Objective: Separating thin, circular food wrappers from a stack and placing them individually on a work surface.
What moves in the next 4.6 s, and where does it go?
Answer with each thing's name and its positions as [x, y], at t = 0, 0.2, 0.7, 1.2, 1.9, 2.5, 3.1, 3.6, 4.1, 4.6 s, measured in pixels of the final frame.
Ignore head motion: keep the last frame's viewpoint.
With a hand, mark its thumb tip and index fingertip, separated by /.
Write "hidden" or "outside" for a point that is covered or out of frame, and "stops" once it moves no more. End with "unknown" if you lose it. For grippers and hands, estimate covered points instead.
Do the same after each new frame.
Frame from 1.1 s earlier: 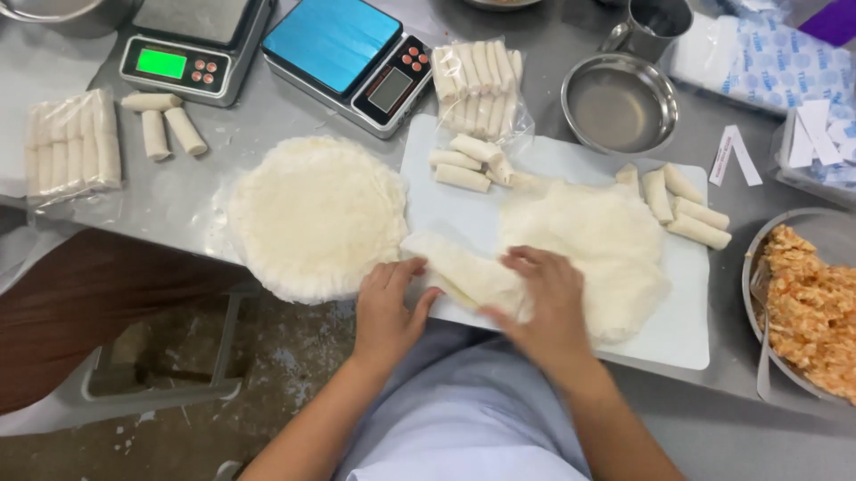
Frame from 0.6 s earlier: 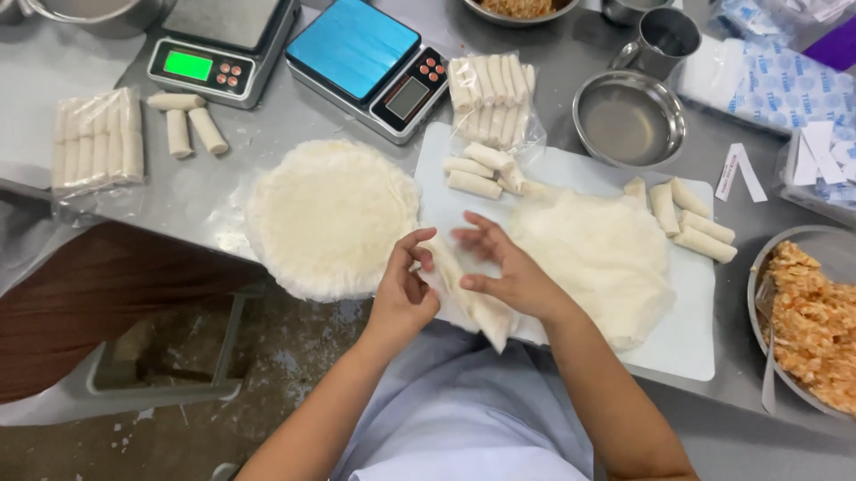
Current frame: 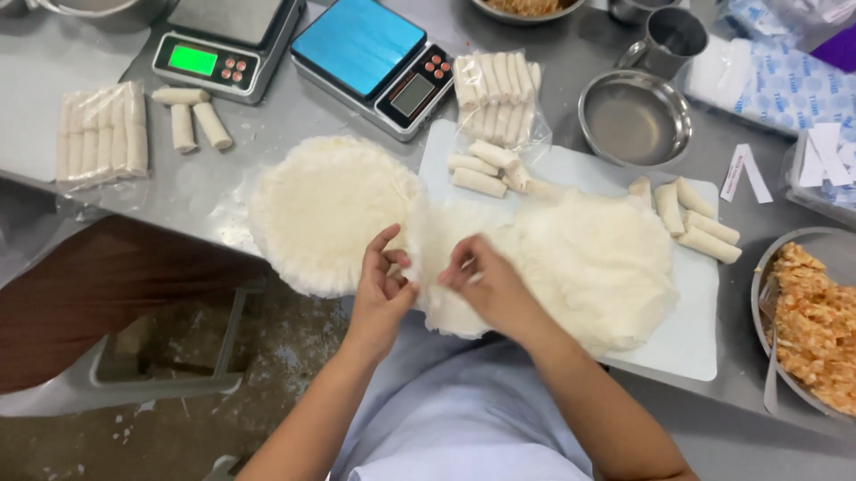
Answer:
thin white wrapper with small holes: [459, 265] [457, 261] [453, 271] [452, 283] [451, 314] [463, 312] [477, 306] [513, 273] [478, 270] [456, 278]
thin round white wrapper: hidden hidden hidden hidden hidden hidden hidden [679, 288] [616, 263] hidden
left hand: [413, 291]/[396, 231] [408, 294]/[387, 246] [404, 317]/[396, 274] [420, 314]/[426, 286] [421, 308]/[428, 276] [440, 302]/[433, 286] [445, 284]/[449, 283] [447, 249]/[453, 270] [435, 315]/[430, 286] [433, 313]/[428, 285]
right hand: [441, 276]/[452, 260] [428, 304]/[436, 303] [438, 292]/[448, 296] [423, 312]/[445, 280] [455, 284]/[465, 283] [469, 272]/[481, 273] [558, 253]/[549, 261] [769, 276]/[791, 296] [686, 238]/[716, 221] [477, 301]/[471, 295]

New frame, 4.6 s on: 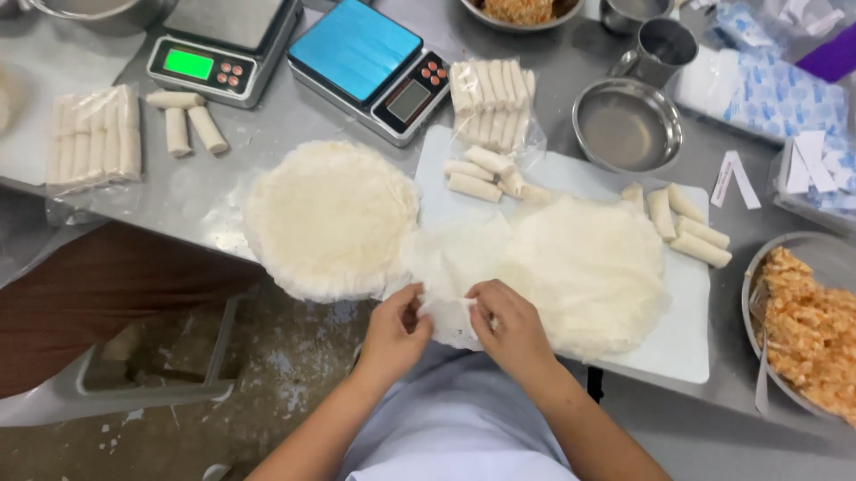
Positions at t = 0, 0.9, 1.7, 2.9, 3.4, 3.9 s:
thin white wrapper with small holes: [452, 283] [461, 317] [467, 317] [386, 295] [384, 321] [405, 368]
loose pile of round wrappers: [584, 274] [584, 274] [584, 274] [584, 274] [582, 273] [481, 213]
left hand: [429, 318]/[424, 290] [442, 310]/[430, 294] [452, 299]/[438, 283] [361, 243]/[392, 244] [359, 284]/[392, 288] [393, 335]/[410, 351]
right hand: [472, 305]/[467, 300] [469, 304]/[473, 294] [480, 282]/[485, 282] [732, 266]/[718, 226] [659, 277]/[659, 294] [512, 201]/[482, 194]

